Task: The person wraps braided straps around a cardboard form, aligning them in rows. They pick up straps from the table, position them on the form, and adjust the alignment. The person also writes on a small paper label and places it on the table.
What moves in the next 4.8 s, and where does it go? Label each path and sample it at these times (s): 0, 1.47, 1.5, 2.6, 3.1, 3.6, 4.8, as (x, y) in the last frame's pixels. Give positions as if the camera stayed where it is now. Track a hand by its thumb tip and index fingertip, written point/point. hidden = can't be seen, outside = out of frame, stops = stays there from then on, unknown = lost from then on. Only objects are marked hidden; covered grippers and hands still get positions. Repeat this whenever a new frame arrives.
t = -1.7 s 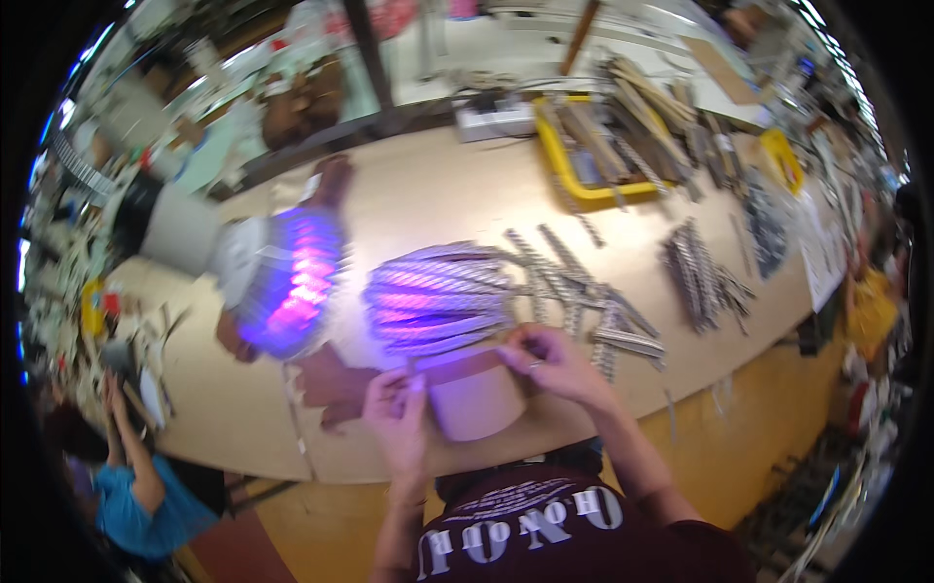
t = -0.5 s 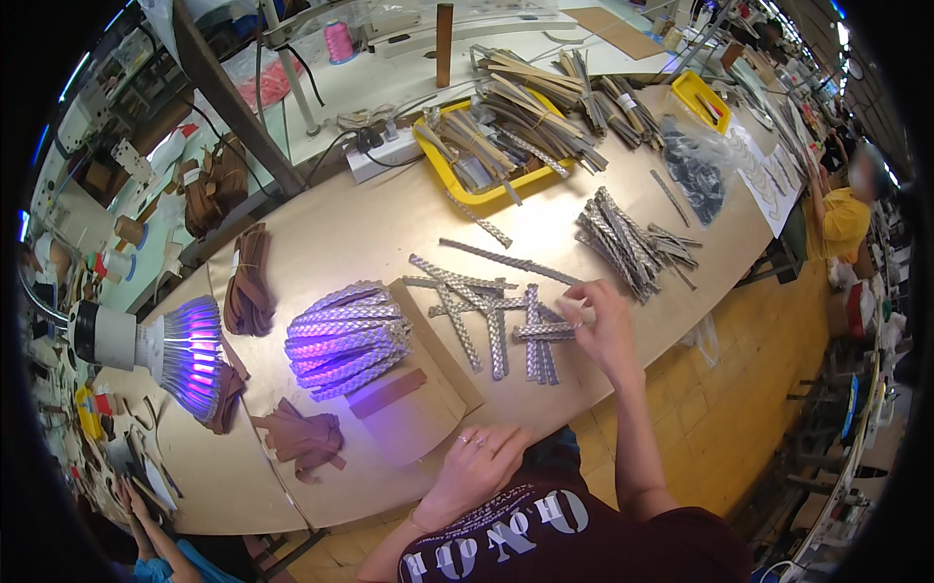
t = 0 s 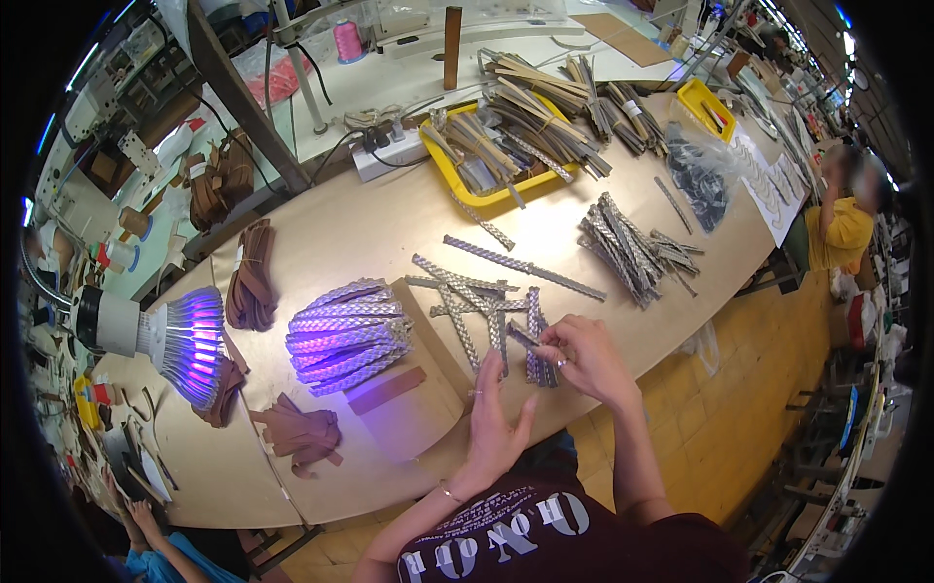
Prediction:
silver braided strap: (534, 343) (537, 380) (521, 384) (315, 441) (356, 389) (345, 417) (355, 410)
left hand: (525, 393)/(510, 362) (487, 425)/(485, 390) (476, 426)/(469, 390) (393, 496)/(365, 436) (380, 427)/(369, 408) (409, 424)/(387, 406) (418, 426)/(391, 408)
right hand: (540, 355)/(548, 343) (585, 391)/(559, 365) (583, 393)/(555, 363) (357, 402)/(360, 403) (418, 373)/(413, 366) (384, 399)/(380, 384) (391, 391)/(388, 369)

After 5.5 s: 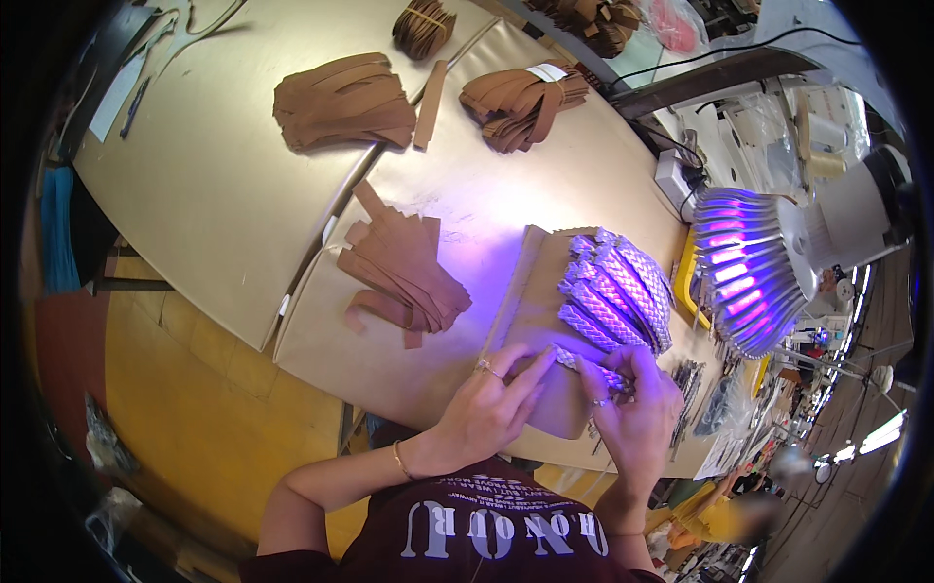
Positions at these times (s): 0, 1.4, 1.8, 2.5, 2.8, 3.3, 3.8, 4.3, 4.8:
silver braided strap: (593, 370) (577, 364) (574, 362) (575, 373) (562, 374) (560, 372) (561, 371) (559, 370) (543, 365)
left hand: (537, 386)/(552, 352) (537, 408)/(563, 373) (539, 409)/(561, 369) (536, 427)/(559, 382) (526, 423)/(559, 384) (530, 424)/(553, 379) (534, 427)/(551, 376) unknown
right hand: (586, 369)/(612, 366) (593, 363)/(596, 370) (610, 374)/(593, 386) (615, 378)/(598, 395) (590, 373)/(575, 389) (593, 373)/(582, 389) (599, 374)/(590, 378) (586, 367)/(579, 371) (570, 364)/(569, 371)

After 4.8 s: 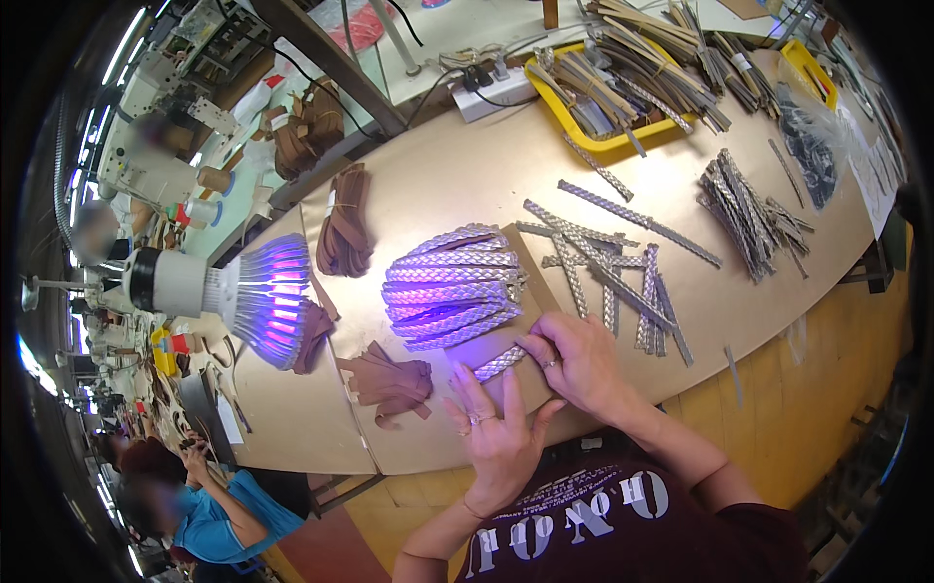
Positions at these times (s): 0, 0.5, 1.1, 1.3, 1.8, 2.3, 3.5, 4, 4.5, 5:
silver braided strap: (499, 363) (497, 361) (444, 276) (480, 269) hidden hidden hidden hidden hidden hidden
silver braided strap: (687, 245) (687, 245) (687, 245) (687, 245) (687, 245) (687, 245) (687, 245) (677, 244) (696, 255) (704, 297)
silver braided strap: (601, 203) (601, 203) (601, 203) (601, 203) (601, 203) (601, 203) (601, 203) (601, 203) (635, 197) (617, 211)
left hand: (553, 403)/(505, 367) (536, 408)/(483, 373) (498, 359)/(386, 297) (515, 327)/(441, 227) (522, 319)/(455, 246) (452, 345)/(351, 293) (447, 361)/(441, 314) (455, 451)/(376, 437) (587, 426)/(589, 409) (678, 261)/(667, 225)
right hand: (519, 342)/(539, 341) (525, 332)/(537, 335) (503, 268)/(522, 272) (505, 258)/(531, 266) (607, 250)/(620, 262) (590, 250)/(601, 188) (435, 293)/(444, 215) (692, 263)/(699, 252) (723, 272)/(713, 282) (734, 314)/(731, 322)

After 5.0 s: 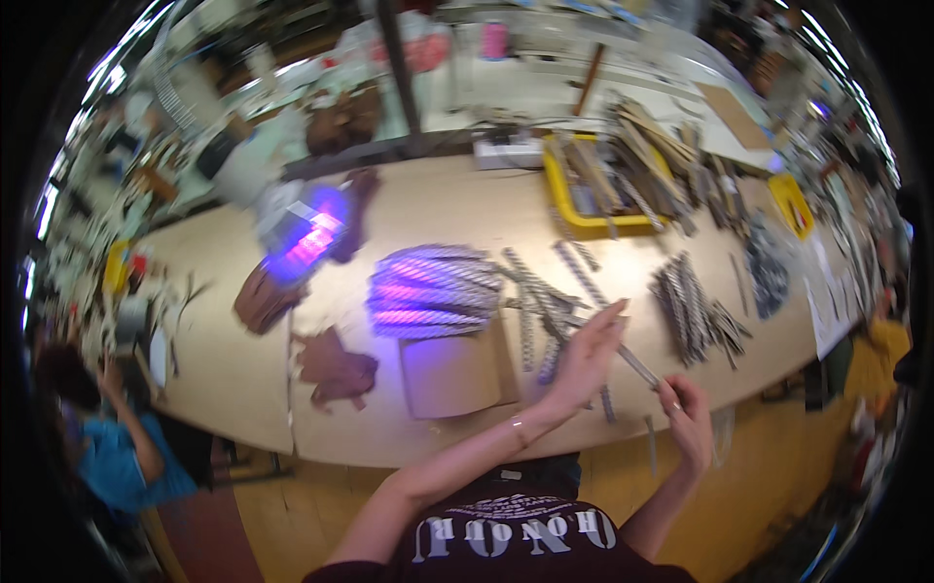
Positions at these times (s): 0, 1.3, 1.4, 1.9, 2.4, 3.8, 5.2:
silver braided strap: (638, 366) (531, 417) stops
silver braided strap: (581, 275) (585, 295) stops
small white paper label: hidden hidden hidden hidden hidden (651, 321) (621, 341)
left hand: (622, 328)/(619, 300) (482, 450)/(480, 431) (481, 449)/(478, 428) (459, 459)/(461, 447) (460, 455)/(465, 447) (174, 344)/(163, 335) (218, 316)/(198, 304)
right hand: (662, 386)/(658, 393) (615, 207)/(621, 202) (621, 199)/(626, 195) (624, 186)/(628, 184) (628, 219)/(617, 198) (651, 322)/(653, 324) (628, 341)/(641, 356)

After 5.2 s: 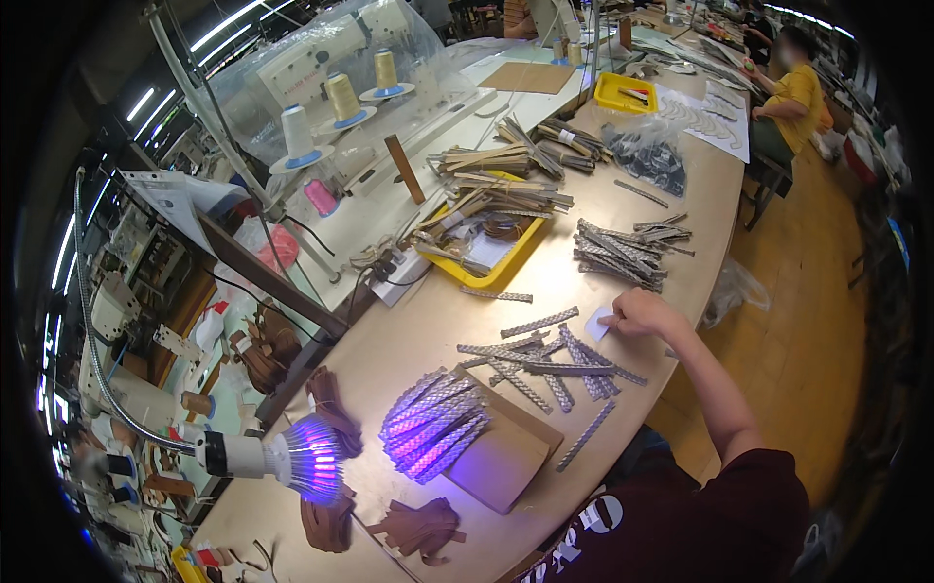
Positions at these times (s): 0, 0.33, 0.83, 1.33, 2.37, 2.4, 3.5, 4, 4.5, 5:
green pen: hidden (535, 505) (670, 300) (637, 313) (641, 316) (641, 317) (576, 421) outside outside outside
left hand: (303, 557)/(280, 559) (551, 527)/(523, 519) (640, 379)/(621, 358) (624, 366)/(597, 343) (626, 372)/(600, 347) (627, 372)/(600, 347) (597, 418)/(592, 402) outside outside (373, 561)/(355, 564)
right hand: (602, 319)/(623, 318) (618, 400)/(604, 375) (678, 283)/(661, 300) (595, 324)/(610, 318) (601, 324)/(616, 323) (600, 326)/(616, 324) (610, 438)/(592, 417) (629, 300)/(630, 281) (610, 323)/(619, 302) (607, 319)/(611, 309)

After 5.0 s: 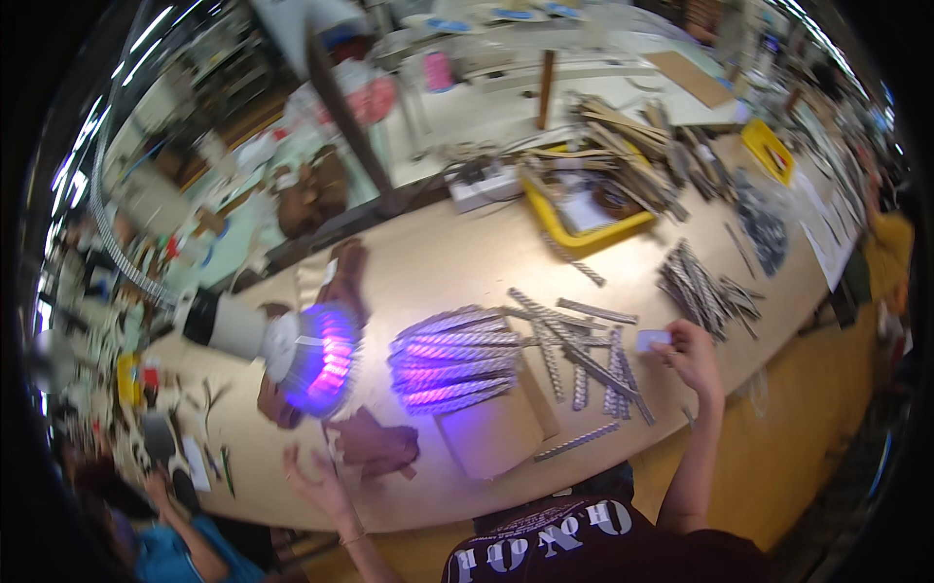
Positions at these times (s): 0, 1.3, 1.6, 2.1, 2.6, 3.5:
small white paper label: (652, 341) (608, 267) stops
brown backing strip: hidden hidden hidden hidden (317, 446) (473, 499)
left hand: (311, 452)/(292, 446) (561, 491)/(567, 477) (390, 454)/(383, 445) (406, 444)/(403, 434) (291, 454)/(300, 448) (431, 492)/(457, 468)
right hand: (653, 344)/(662, 336) (643, 357)/(645, 348) (627, 356)/(631, 343) (498, 496)/(476, 489) (426, 474)/(421, 459) (481, 510)/(487, 503)

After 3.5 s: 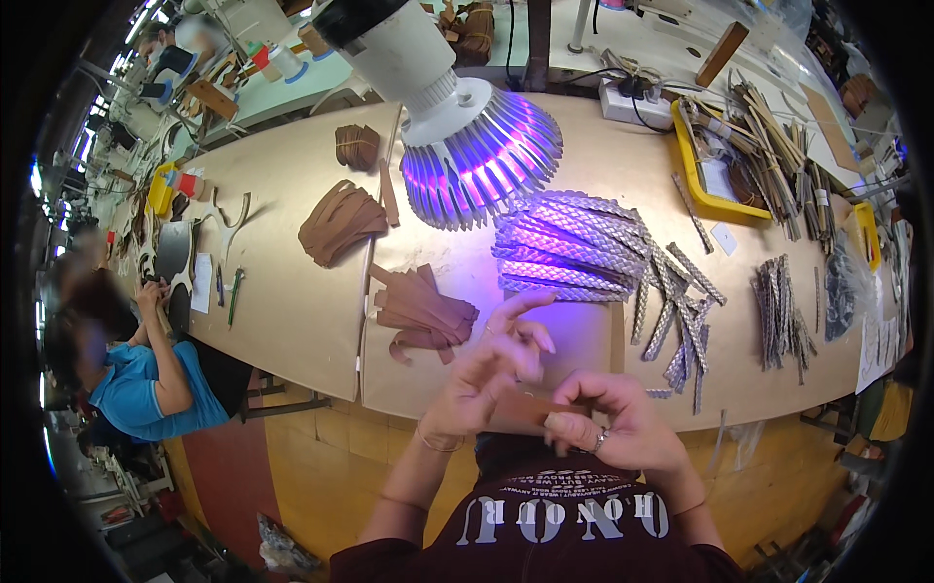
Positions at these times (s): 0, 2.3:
brown backing strip: (537, 411) (570, 331)
left hand: (505, 386)/(542, 367) (362, 315)/(373, 311)
right hand: (547, 428)/(548, 422) (460, 375)/(449, 352)

